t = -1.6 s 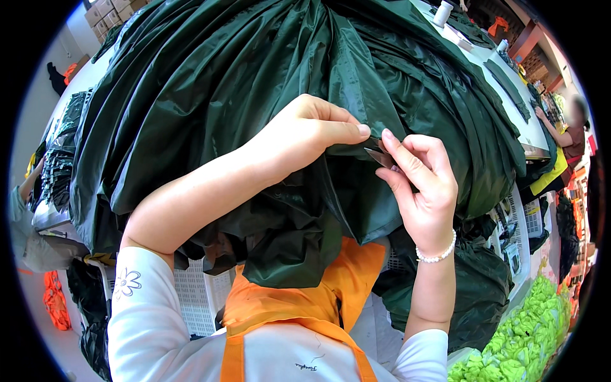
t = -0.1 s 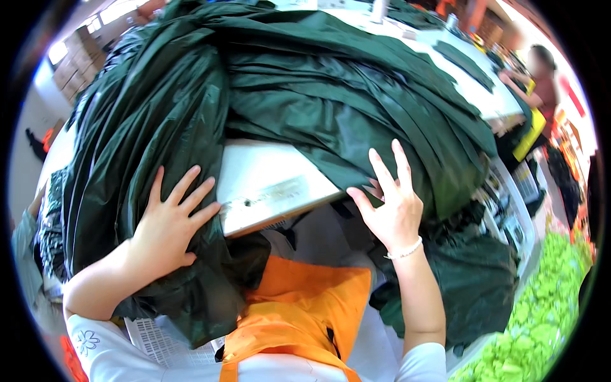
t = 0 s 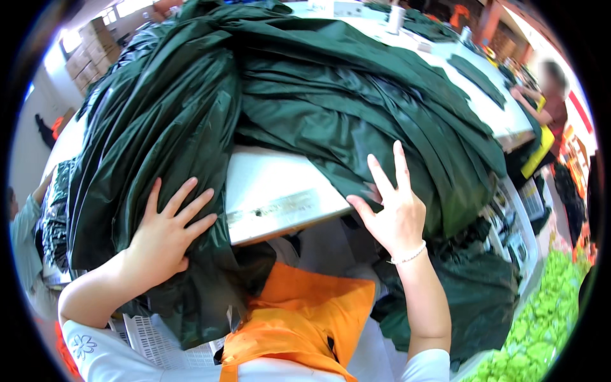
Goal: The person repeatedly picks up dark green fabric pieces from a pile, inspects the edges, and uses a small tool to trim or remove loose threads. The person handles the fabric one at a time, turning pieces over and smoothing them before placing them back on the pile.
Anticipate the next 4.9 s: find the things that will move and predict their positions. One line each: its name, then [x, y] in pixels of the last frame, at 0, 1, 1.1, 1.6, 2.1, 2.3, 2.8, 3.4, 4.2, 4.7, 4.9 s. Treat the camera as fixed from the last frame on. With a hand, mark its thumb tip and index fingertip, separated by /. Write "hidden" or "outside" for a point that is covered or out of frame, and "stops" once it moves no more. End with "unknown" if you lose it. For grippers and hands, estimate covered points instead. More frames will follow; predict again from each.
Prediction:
small thread snips: [375, 193] [309, 150] [308, 119] [323, 121] [340, 124] [352, 132] [389, 162] [446, 219] [417, 285] [399, 257] [407, 258]
bunch of dark green fabric pieces: [153, 138] [134, 110] [140, 92] [120, 139] [129, 125] [137, 132] [122, 176] [128, 153] [120, 146] stops
dark green fabric piece: [205, 229] [210, 220] [210, 220] [210, 227] [181, 175] [181, 175] [181, 175] [181, 161] [198, 206] stops
dark green fabric piece: hidden hidden hidden hidden hidden [370, 199] [366, 195] [398, 214] [339, 230] [345, 233] [336, 252]
left hand: [185, 260]/[209, 218] [148, 139]/[156, 127] [154, 131]/[163, 119] [209, 218]/[196, 205] [118, 193]/[120, 183] [129, 188]/[136, 182] [263, 301]/[286, 259] [183, 224]/[177, 208] [310, 232]/[299, 229] [323, 253]/[349, 210] [351, 251]/[353, 233]
right hand: [354, 200]/[371, 161] [308, 152]/[302, 129] [315, 125]/[307, 110] [324, 125]/[314, 107] [347, 126]/[331, 108] [331, 148]/[338, 124] [389, 248]/[386, 232] [432, 211]/[416, 202] [370, 281]/[389, 263] [366, 256]/[368, 255] [361, 265]/[380, 242]

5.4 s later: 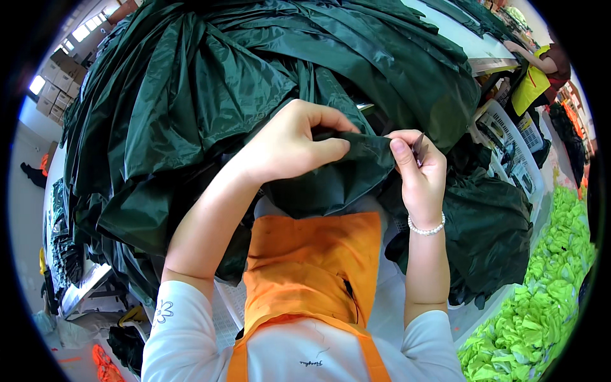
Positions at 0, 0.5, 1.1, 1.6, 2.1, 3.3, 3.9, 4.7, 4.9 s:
small thread snips: [418, 149] [408, 151] [389, 153] [367, 161] [216, 224] [370, 208] [369, 191] [347, 199] [351, 215]
dark green fabric piece: [334, 158] [338, 155] [333, 162] [259, 171] [187, 180] [188, 210] stops
dark green fabric piece: hidden hidden hidden [404, 86] [404, 86] [275, 149] [269, 132] [270, 129] [275, 129]
left hand: [340, 147]/[348, 142] [353, 130]/[353, 136] [358, 141]/[357, 144] [276, 262]/[272, 260] [223, 158]/[227, 120] [229, 145]/[250, 146] [294, 206]/[290, 180] [292, 197]/[283, 201] [295, 200]/[290, 198]
right hand: [393, 139]/[386, 141] [398, 154]/[403, 131] [387, 161]/[386, 138] [324, 173]/[341, 118] [218, 217]/[203, 198] [359, 204]/[343, 175] [343, 177]/[338, 168] [326, 197]/[322, 191] [337, 204]/[330, 196]

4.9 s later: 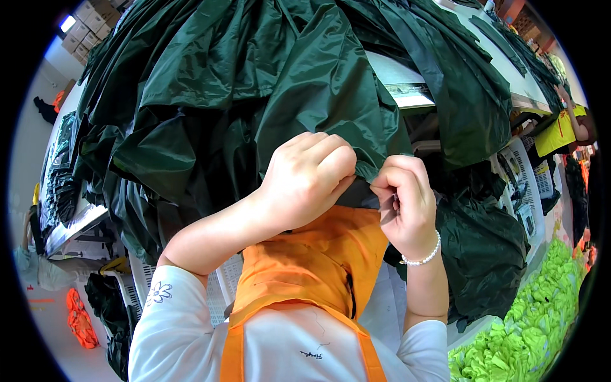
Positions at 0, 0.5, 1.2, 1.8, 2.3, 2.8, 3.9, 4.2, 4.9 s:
small thread snips: [394, 203] [412, 206] [431, 149] [432, 150] [433, 150] [460, 139] [419, 122] [430, 103] [405, 153]
dark green fabric piece: [329, 100] [338, 102] [331, 92] [324, 118] [328, 119] [335, 74] [337, 99] [321, 107] [265, 94]
left hand: [341, 174]/[343, 171] [331, 148]/[341, 136] [340, 297]/[340, 296] outside outside [395, 127]/[394, 101] [316, 150]/[324, 91] [250, 166]/[246, 138] [288, 115]/[292, 99]
right hand: [379, 190]/[382, 178] [384, 202]/[385, 198] [405, 133]/[403, 132] [403, 135]/[402, 132] [405, 133]/[403, 132] [407, 133]/[427, 113] [383, 108]/[391, 108] [395, 89]/[400, 92] [324, 138]/[328, 117]

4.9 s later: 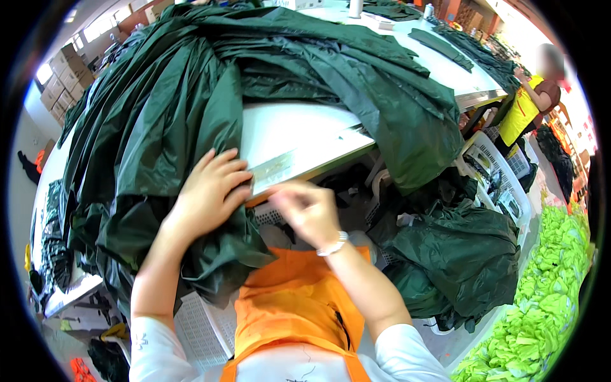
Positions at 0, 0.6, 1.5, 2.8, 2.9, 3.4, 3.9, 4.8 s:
small thread snips: [347, 198] [338, 233] [404, 247] [382, 267] [384, 266] [405, 259] [386, 264] [380, 243]
dark green fabric piece: [218, 172] [213, 193] stops
dark green fabric piece: [411, 134] [331, 169] [353, 212] [348, 214] [349, 214] [343, 198] [337, 195] [336, 193]
left hand: [241, 186]/[243, 171] [316, 252]/[309, 206] [341, 264]/[354, 250] [347, 260]/[352, 252] [347, 261]/[351, 251] [342, 252]/[353, 248] [356, 233]/[357, 238] [360, 227]/[359, 225]
right hand: [277, 199]/[276, 180] [317, 229]/[317, 214] [381, 242]/[385, 247] [367, 274]/[381, 260] [367, 274]/[382, 260] [392, 255]/[388, 250] [378, 254]/[384, 246] [374, 247]/[385, 237]

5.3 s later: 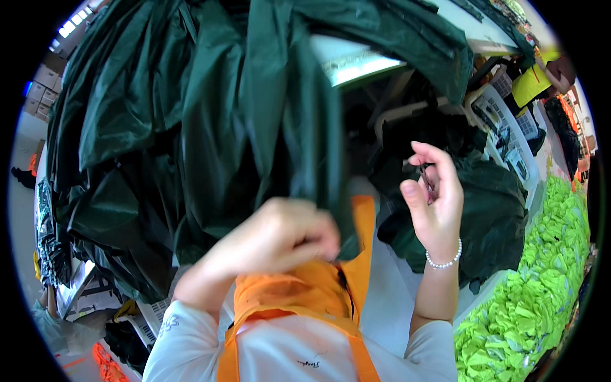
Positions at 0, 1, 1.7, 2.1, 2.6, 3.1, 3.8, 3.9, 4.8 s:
small thread snips: [427, 181] [465, 109] [373, 200] [339, 186] [354, 175] [348, 179] [381, 152] [374, 147] [343, 193]
dark green fabric piece: [296, 134] [207, 124] [221, 109] stops
dark green fabric piece: [434, 57] [414, 54] [288, 127] [275, 129] [274, 121] [275, 115] stops
left hand: [330, 250]/[324, 246] [224, 151]/[232, 126] [268, 163]/[264, 141] [257, 157]/[253, 137] [298, 196]/[286, 166] [291, 163]/[290, 164] [266, 181]/[269, 176] [267, 166]/[275, 168] [283, 170]/[277, 120]
right hand: [390, 182]/[408, 152] [455, 98]/[460, 102] [345, 192]/[348, 176] [318, 182]/[319, 171] [329, 166]/[329, 163] [318, 173]/[325, 165] [345, 143]/[351, 145] [342, 136]/[354, 130] [297, 182]/[307, 154]

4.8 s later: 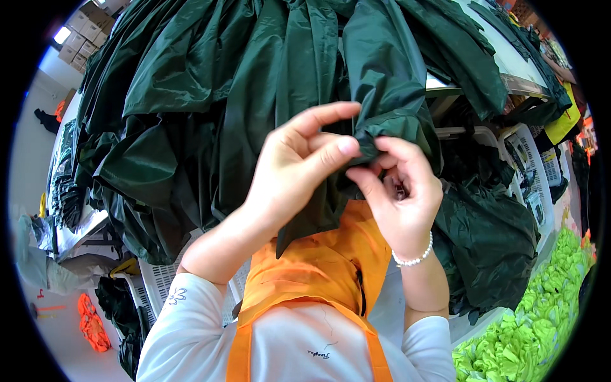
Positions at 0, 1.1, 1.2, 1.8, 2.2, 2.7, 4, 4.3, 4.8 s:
small thread snips: [398, 189] [447, 162] [443, 164] [418, 154] [413, 149] [413, 148] [460, 157] [428, 175] [446, 194]
dark green fabric piece: [390, 100] [390, 89] [389, 90] [388, 85] [387, 85] [386, 86] [384, 93] [381, 103] [392, 111]
left hand: [354, 155]/[351, 109] [393, 160]/[401, 149] [394, 155]/[396, 143] [391, 128]/[389, 125] [389, 126]/[387, 121] [388, 129]/[386, 126] [370, 109]/[364, 109] [363, 102]/[358, 102] [369, 108]/[364, 109]
right hand: [357, 171]/[374, 147] [414, 146]/[415, 158] [406, 151]/[413, 153] [405, 158]/[425, 146] [403, 153]/[421, 145] [400, 146]/[416, 142] [417, 149]/[437, 144] [399, 169]/[414, 159] [439, 179]/[443, 172]

